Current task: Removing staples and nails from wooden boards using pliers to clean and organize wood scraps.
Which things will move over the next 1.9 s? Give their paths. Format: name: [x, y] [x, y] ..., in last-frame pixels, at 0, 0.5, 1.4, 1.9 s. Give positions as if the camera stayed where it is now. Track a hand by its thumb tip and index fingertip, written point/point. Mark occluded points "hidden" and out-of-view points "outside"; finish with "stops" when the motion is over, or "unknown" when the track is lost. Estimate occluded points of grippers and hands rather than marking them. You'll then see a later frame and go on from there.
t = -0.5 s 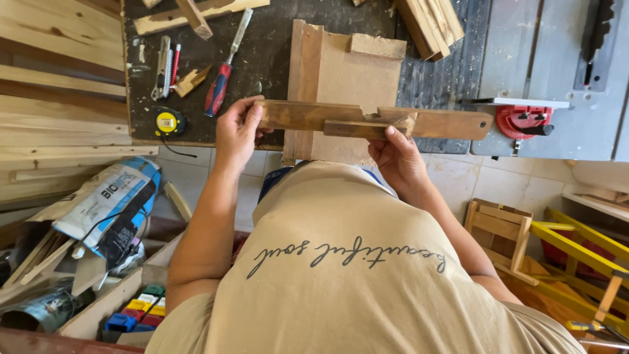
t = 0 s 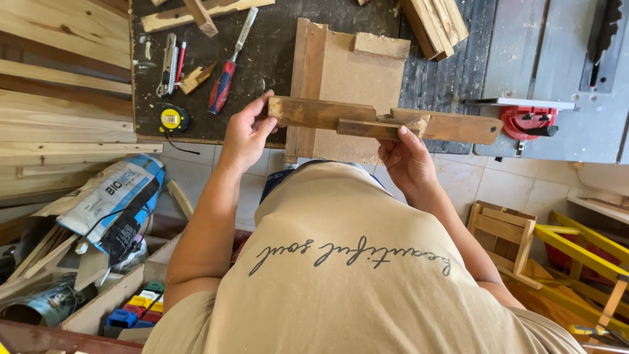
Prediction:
long notched wooden board with a short strip attached: [383, 121] [376, 122] [385, 124] [407, 135]
left hand: [274, 118]/[271, 91] [278, 127]/[266, 86] [301, 142]/[270, 115] [301, 122]/[286, 125]
right hand: [402, 128]/[397, 129] [391, 131]/[390, 132] [406, 128]/[400, 129] [427, 139]/[417, 138]

